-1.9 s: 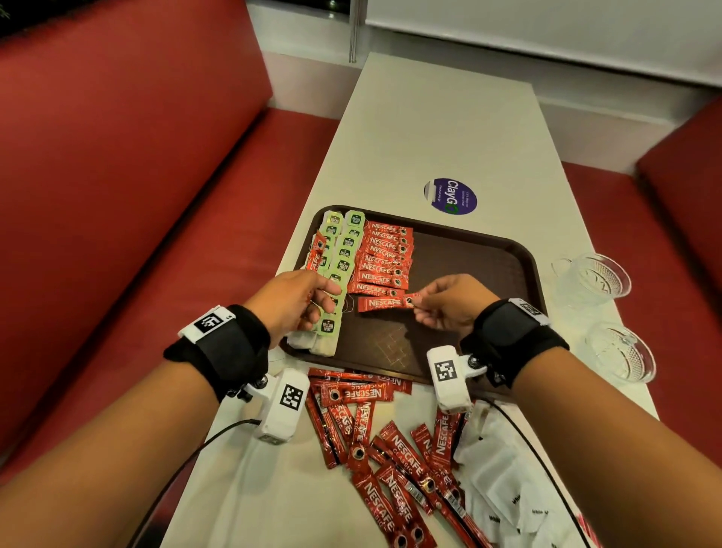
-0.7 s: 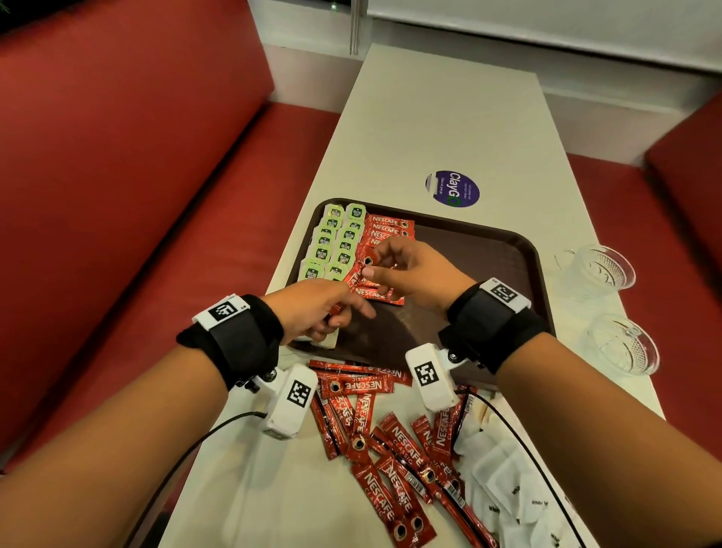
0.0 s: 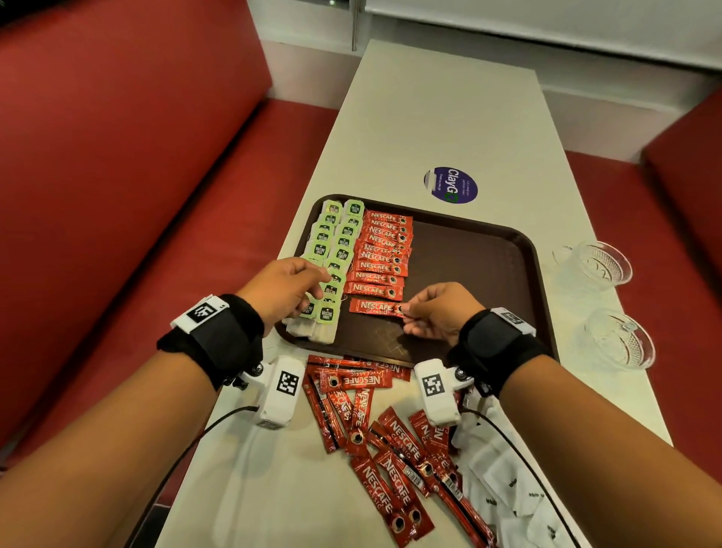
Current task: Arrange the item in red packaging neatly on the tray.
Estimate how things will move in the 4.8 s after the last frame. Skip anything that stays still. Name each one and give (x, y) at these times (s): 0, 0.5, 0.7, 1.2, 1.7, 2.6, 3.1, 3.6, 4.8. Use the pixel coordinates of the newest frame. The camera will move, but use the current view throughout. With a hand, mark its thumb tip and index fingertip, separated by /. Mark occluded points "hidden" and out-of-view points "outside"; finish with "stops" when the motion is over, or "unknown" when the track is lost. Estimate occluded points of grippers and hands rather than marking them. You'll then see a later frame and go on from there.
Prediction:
red Nescafe sachet: hidden hidden hidden hidden hidden (359, 328) (368, 307) (371, 315) hidden
red Nescafe sachet: hidden hidden hidden hidden hidden hidden (333, 281) (322, 275) (352, 289)
left hand: (322, 273)/(331, 279) (307, 291)/(316, 298) (309, 302)/(316, 309) (357, 446)/(384, 421) (354, 434)/(375, 417) (362, 293)/(363, 323) (352, 300)/(350, 297) (316, 265)/(336, 282) (356, 286)/(345, 281)
right hand: (403, 309)/(405, 311) (390, 300)/(404, 303) (391, 296)/(406, 303) (402, 445)/(420, 426) (388, 451)/(403, 442) (373, 335)/(378, 338) (393, 308)/(394, 307) (395, 317)/(400, 313) (361, 302)/(359, 309)

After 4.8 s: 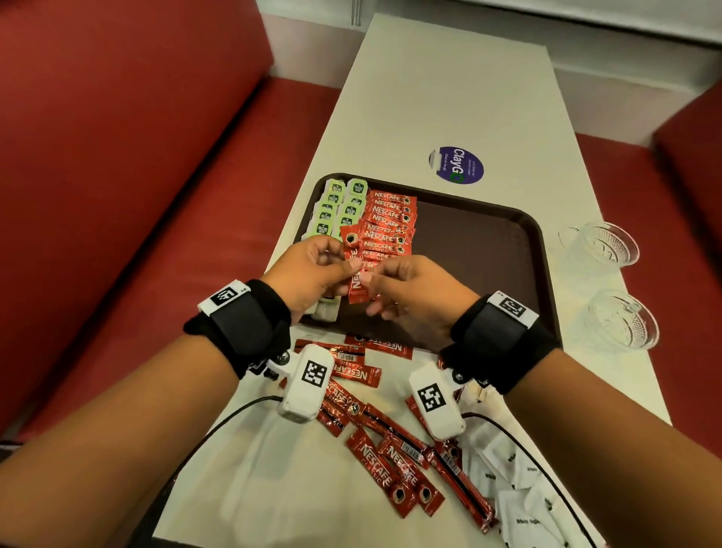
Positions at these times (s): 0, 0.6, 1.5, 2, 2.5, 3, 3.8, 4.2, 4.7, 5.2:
red Nescafe sachet: (355, 266) (366, 293) (371, 304) stops
red Nescafe sachet: hidden hidden hidden (342, 367) (364, 365) (385, 371) (390, 321) (390, 336) (362, 301) (378, 325)
red Nescafe sachet: hidden hidden hidden hidden (337, 386) (334, 382) (325, 299) (336, 265) (339, 256) (316, 248)
red Nescafe sachet: hidden hidden hidden hidden (340, 390) (338, 384) (313, 309) (320, 326) (317, 294) (314, 264)
red Nescafe sachet: hidden hidden hidden hidden (330, 394) (331, 383) (310, 362) (300, 350) (306, 314) (311, 279)
left hand: (359, 264)/(348, 258) (372, 289)/(369, 283) (310, 282)/(315, 284) (336, 407)/(337, 341) (337, 394)/(336, 351) (312, 373)/(321, 364) (299, 314)/(317, 321) (334, 294)/(352, 308) (343, 263)/(344, 282) (315, 260)/(326, 279)
right hand: (364, 279)/(362, 287) (386, 269)/(389, 268) (396, 306)/(403, 305) (362, 379)/(369, 370) (391, 372)/(399, 367) (411, 371)/(415, 366) (413, 303)/(415, 300) (374, 310)/(385, 272) (358, 308)/(372, 299) (397, 327)/(402, 327)

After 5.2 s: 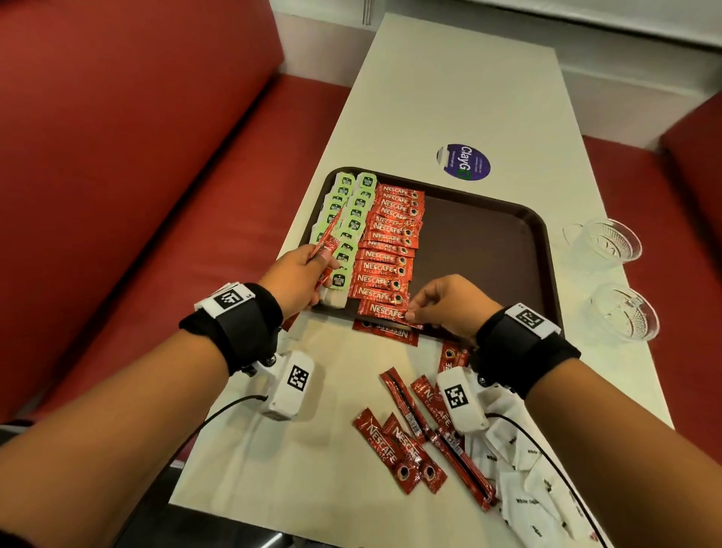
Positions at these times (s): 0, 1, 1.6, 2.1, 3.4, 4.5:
red Nescafe sachet: (328, 235) (385, 248) (383, 224) (404, 183) (401, 191) (401, 191)
red Nescafe sachet: (326, 251) hidden (340, 200) (333, 207) (379, 221) hidden
red Nescafe sachet: (323, 266) hidden (334, 209) (332, 233) (366, 190) (366, 198)
left hand: (327, 247)/(337, 266) (378, 258)/(375, 269) (366, 217)/(357, 213) (339, 205)/(354, 199) (373, 196)/(373, 212) (359, 206)/(366, 205)
right hand: (404, 314)/(409, 315) (405, 238)/(405, 231) (411, 225)/(409, 223) (428, 189)/(427, 191) (401, 209)/(400, 210) (382, 179)/(380, 186)

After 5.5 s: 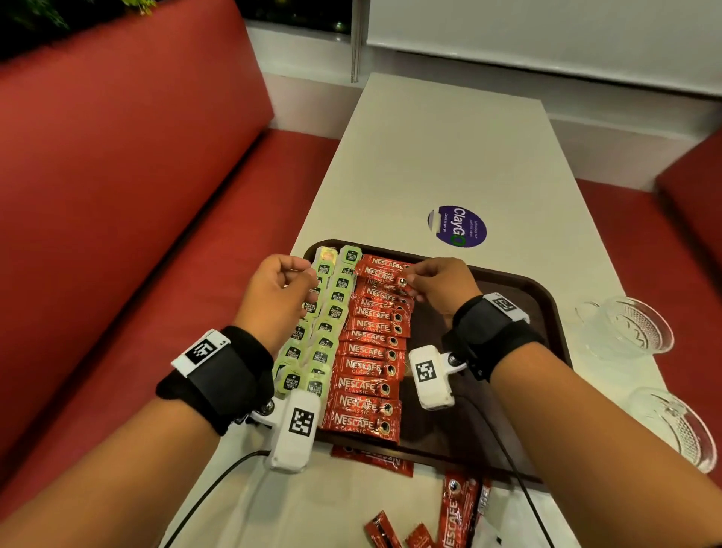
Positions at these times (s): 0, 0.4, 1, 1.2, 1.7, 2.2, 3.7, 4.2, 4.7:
red Nescafe sachet: hidden hidden (458, 535) (459, 545) (418, 533) (394, 535) (397, 454) (372, 329) (383, 296)
red Nescafe sachet: hidden hidden hidden hidden hidden hidden (366, 367) (317, 296) (323, 299)
red Nescafe sachet: (372, 460) (372, 460) (372, 460) (391, 468) (371, 491) (361, 482) (361, 359) (311, 288) (301, 295)
left hand: (311, 272)/(310, 265) (302, 284)/(303, 274) (383, 492)/(392, 474) (372, 499)/(383, 470) (354, 505)/(364, 481) (336, 498)/(337, 486) (414, 392)/(397, 387) (353, 294)/(347, 309) (322, 299)/(331, 302)
right hand: (411, 275)/(405, 275) (403, 276)/(410, 279) (431, 441)/(438, 447) (455, 504)/(473, 509) (415, 540)/outside (395, 533)/(427, 538) (394, 429)/(399, 374) (386, 347)/(389, 343) (410, 291)/(412, 287)

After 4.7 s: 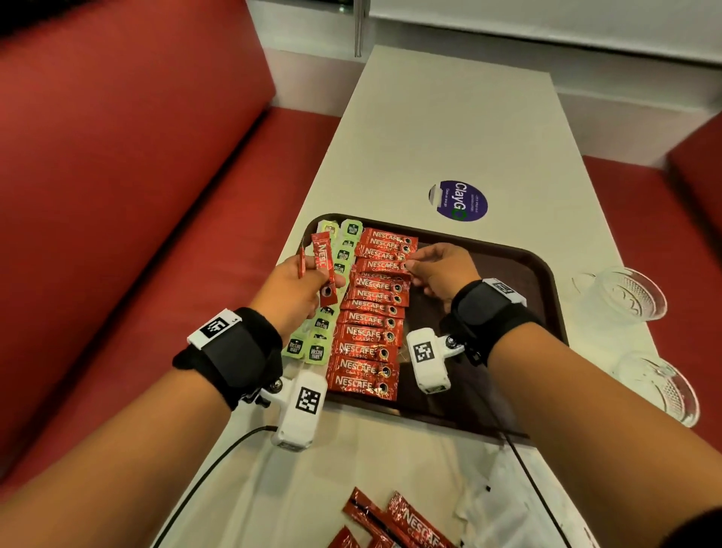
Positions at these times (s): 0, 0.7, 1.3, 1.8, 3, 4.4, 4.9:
red Nescafe sachet: (324, 267) (359, 268) (365, 239) (379, 276) hidden (381, 277) (381, 277)
red Nescafe sachet: (302, 264) (327, 264) (317, 263) (321, 281) (365, 268) (377, 296) (377, 296)
red Nescafe sachet: (376, 516) (376, 516) (376, 516) (376, 516) (376, 516) (410, 537) (386, 520)
red Nescafe sachet: (419, 523) (419, 523) (419, 523) (419, 523) (419, 523) (419, 523) (391, 512)
red Nescafe sachet: hidden hidden hidden hidden hidden outside (389, 547)
left hand: (323, 267)/(332, 270) (356, 276)/(351, 275) (352, 256)/(345, 268) (313, 272)/(324, 284) (339, 266)/(336, 264) outside outside/(379, 526)
right hand: (409, 262)/(411, 259) (367, 255)/(371, 261) (383, 269)/(379, 271) (405, 269)/(409, 269) (396, 274)/(389, 278) outside/(428, 524) outside/(409, 521)

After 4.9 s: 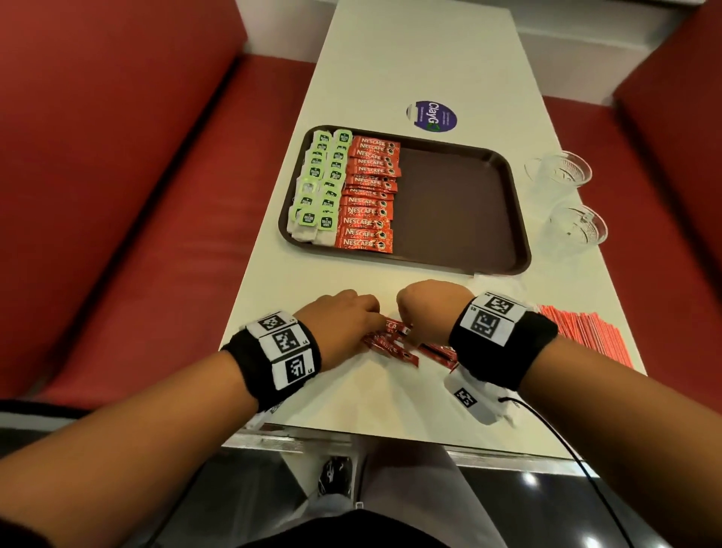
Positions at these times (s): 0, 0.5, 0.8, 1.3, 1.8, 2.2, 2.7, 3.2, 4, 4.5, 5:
red Nescafe sachet: (438, 354) (394, 292) (396, 275) (386, 182) (379, 186) (380, 172) (382, 182) (371, 174) (372, 171) (372, 168) hidden
red Nescafe sachet: (389, 337) (374, 284) (365, 252) (349, 196) (343, 137) (373, 115) (359, 149) (328, 140) (358, 172) (353, 164) (357, 169)
red Nescafe sachet: (393, 328) (370, 283) (357, 255) (333, 206) (329, 161) (354, 141) (335, 162) (307, 156) (336, 174) (312, 151) (314, 153)
red Nescafe sachet: (393, 349) (353, 325) (345, 325) (330, 325) stops
red Nescafe sachet: (394, 342) (370, 313) (372, 308) stops
left hand: (371, 342)/(386, 325) (346, 326)/(349, 315) (351, 315)/(346, 304) (336, 212)/(332, 228) (358, 173)/(348, 168) (398, 137)/(371, 145) (367, 177)/(354, 167) (339, 162)/(330, 166) (356, 173)/(354, 185) (333, 142)/(335, 160) (340, 153)/(339, 156)
right hand: (404, 342)/(407, 319) (383, 279)/(382, 262) (401, 239)/(403, 248) (413, 190)/(413, 188) (392, 195)/(398, 183) (379, 153)/(380, 155) (402, 183)/(405, 194) (392, 180)/(393, 184) (365, 145)/(369, 154) (380, 159)/(372, 144) (382, 163)/(377, 160)

